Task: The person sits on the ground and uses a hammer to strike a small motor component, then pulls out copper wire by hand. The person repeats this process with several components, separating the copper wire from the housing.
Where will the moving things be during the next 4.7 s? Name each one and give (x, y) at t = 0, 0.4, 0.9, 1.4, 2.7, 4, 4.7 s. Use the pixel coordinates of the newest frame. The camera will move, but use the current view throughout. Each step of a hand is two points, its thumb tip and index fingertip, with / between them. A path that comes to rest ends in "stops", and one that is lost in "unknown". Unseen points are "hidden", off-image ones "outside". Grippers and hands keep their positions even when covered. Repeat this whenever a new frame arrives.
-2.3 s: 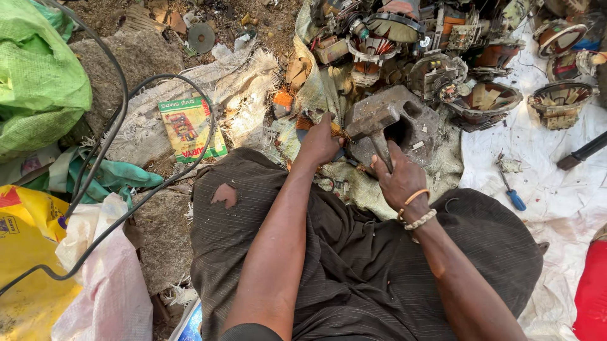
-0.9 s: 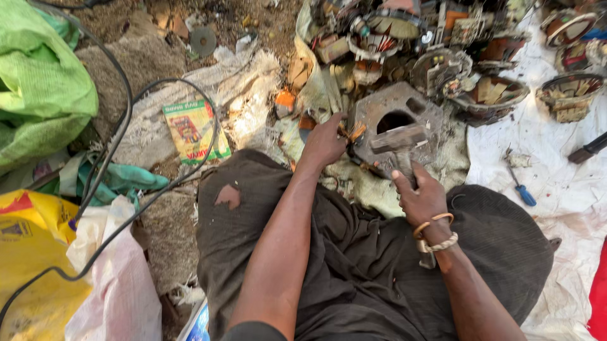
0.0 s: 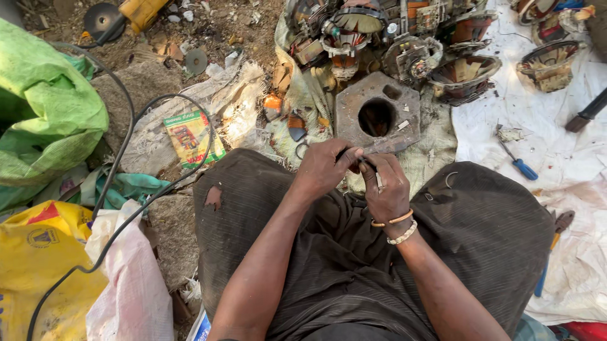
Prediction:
metal hammer: (379, 180) (379, 180) (379, 180) (379, 180) (379, 180) (396, 194) (364, 154)
small copper coil piece: (358, 163) (359, 162) (351, 152) (331, 137) (314, 150) hidden hidden
copper-wound dark core piece: hidden hidden hidden hidden (380, 144) (348, 129) (344, 130)
left hand: (361, 153)/(354, 153) (354, 144)/(360, 149) (343, 128)/(343, 138) (318, 117)/(323, 130) (312, 106)/(324, 116) (338, 138)/(334, 133) (339, 144)/(328, 120)
right hand: (361, 164)/(365, 154) (371, 157)/(375, 153) (385, 146)/(384, 142) (429, 115)/(428, 109) (397, 144)/(399, 133) (380, 194)/(388, 183) (355, 161)/(368, 134)

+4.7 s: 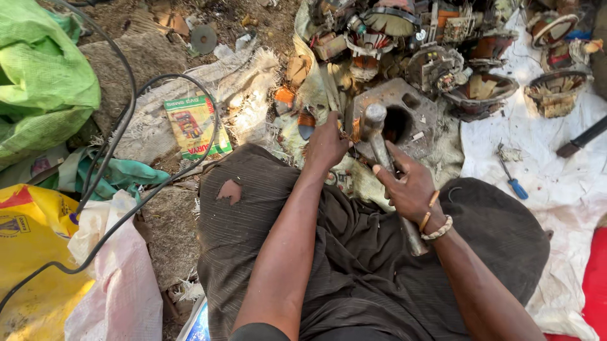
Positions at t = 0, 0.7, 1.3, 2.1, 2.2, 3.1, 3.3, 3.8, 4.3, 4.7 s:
metal hammer: (385, 163) (404, 160) (405, 196) (405, 219) stops
copper-wound dark core piece: (354, 131) (362, 130) (357, 129) (291, 86) (265, 81) (264, 84) (269, 76) (293, 82) (378, 144) (378, 144)
left hand: (347, 145)/(338, 119) (344, 144)/(335, 112) (354, 143)/(342, 115) (302, 96)/(282, 89) (276, 93)/(253, 83) (274, 89)/(258, 80) (278, 86)/(262, 79) (300, 94)/(289, 75) (369, 143)/(369, 133) (372, 154)/(368, 140)
right hand: (373, 169)/(386, 140) (399, 173)/(417, 146) (408, 191)/(403, 176) (420, 112)/(415, 100) (425, 107)/(422, 101) (358, 159)/(354, 154) (377, 120)/(378, 120) (221, 113)/(208, 52) (381, 151)/(386, 135) (383, 149)/(398, 133)

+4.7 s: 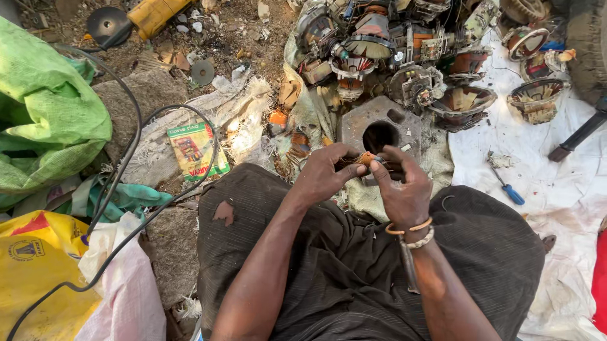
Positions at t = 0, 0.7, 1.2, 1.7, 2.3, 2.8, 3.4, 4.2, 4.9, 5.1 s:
copper-wound dark core piece: (369, 161) (359, 163) (370, 166) (368, 168) (370, 166) (365, 171) (362, 166) (363, 162) (372, 162) (381, 151)
left hand: (364, 171)/(360, 158) (360, 169)/(359, 155) (362, 161)/(365, 161) (365, 163)/(367, 158) (363, 163)/(367, 157) (363, 163)/(366, 157) (371, 177)/(365, 170) (372, 177)/(368, 163) (360, 164)/(356, 162) (359, 158)/(357, 152)
right hand: (374, 166)/(387, 150) (372, 164)/(376, 162) (369, 170)/(372, 162) (377, 165)/(372, 169) (375, 169)/(375, 168) (373, 164)/(370, 163) (380, 164)/(376, 164) (383, 159)/(377, 161) (394, 156)/(390, 154) (402, 149)/(400, 146)

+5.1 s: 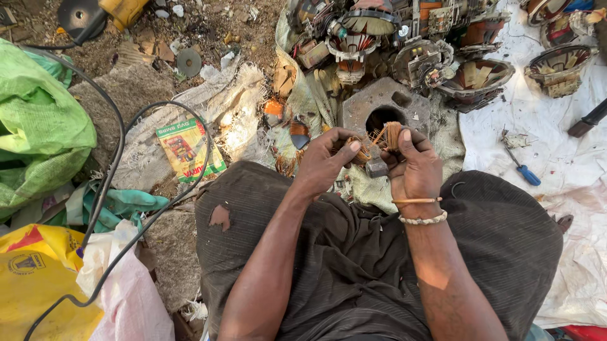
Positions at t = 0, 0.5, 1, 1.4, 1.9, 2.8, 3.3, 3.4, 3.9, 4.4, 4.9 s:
copper-wound dark core piece: (384, 139) (376, 151) (375, 152) (362, 150) (364, 149) (362, 146) (359, 148) (360, 148) (363, 147) (359, 149) (355, 148)
left hand: (361, 149)/(359, 142) (357, 148)/(354, 130) (349, 163)/(353, 130) (354, 155)/(352, 134) (359, 156)/(358, 143) (356, 146)/(359, 141) (355, 141)/(354, 138) (354, 143)/(351, 140) (356, 153)/(353, 147) (353, 152)/(351, 148) (347, 147)/(346, 142)
right hand: (407, 135)/(404, 132) (370, 161)/(377, 140) (372, 146)/(377, 144) (369, 166)/(375, 157) (372, 158)/(371, 154) (365, 151)/(367, 141) (365, 149)/(362, 144) (370, 150)/(366, 145) (377, 149)/(373, 143) (368, 153)/(366, 147) (369, 152)/(361, 146)

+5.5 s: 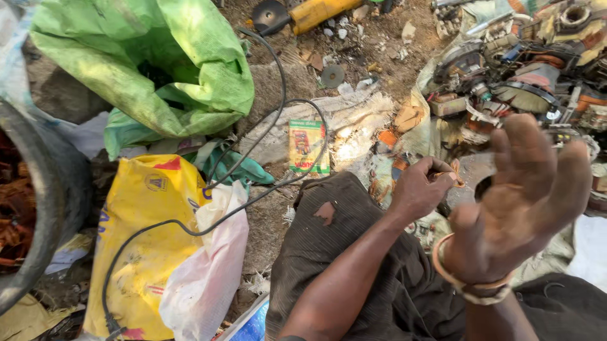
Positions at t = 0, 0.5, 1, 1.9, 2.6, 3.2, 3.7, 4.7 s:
copper-wound dark core piece: (455, 174) (491, 213) (488, 218) (489, 213) (485, 218) (491, 218) (487, 223) (504, 217)
left hand: (450, 175)/(445, 173) (471, 192)/(470, 190) (487, 206)/(478, 202) (485, 213)/(474, 208) (454, 170)/(458, 168) (483, 212)/(477, 204) (474, 188)/(466, 186) (485, 204)/(494, 193)
right hand: (451, 188)/(550, 155) (497, 225)/(511, 201) (497, 224)/(505, 211) (489, 222)/(498, 219) (494, 229)/(510, 213) (486, 228)/(504, 214) (483, 230)/(504, 222) (488, 227)/(503, 214)

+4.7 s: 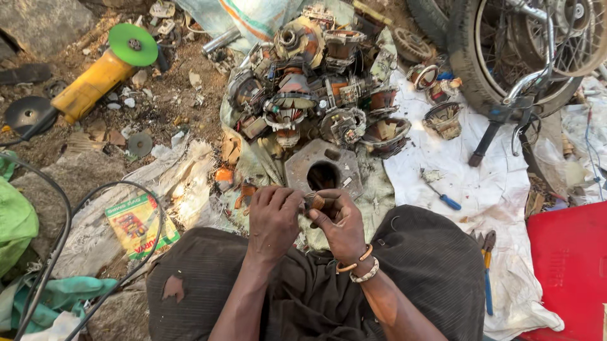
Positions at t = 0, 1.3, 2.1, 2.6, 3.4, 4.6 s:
left hand: (296, 201)/(296, 190) (306, 214)/(303, 200) (297, 207)/(293, 201) (305, 211)/(306, 203) (303, 213)/(294, 209) (303, 206)/(295, 196)
right hand: (311, 215)/(314, 198) (319, 211)/(320, 197) (316, 206)/(322, 193) (325, 206)/(325, 194) (327, 208)/(326, 199) (321, 215)/(328, 208)

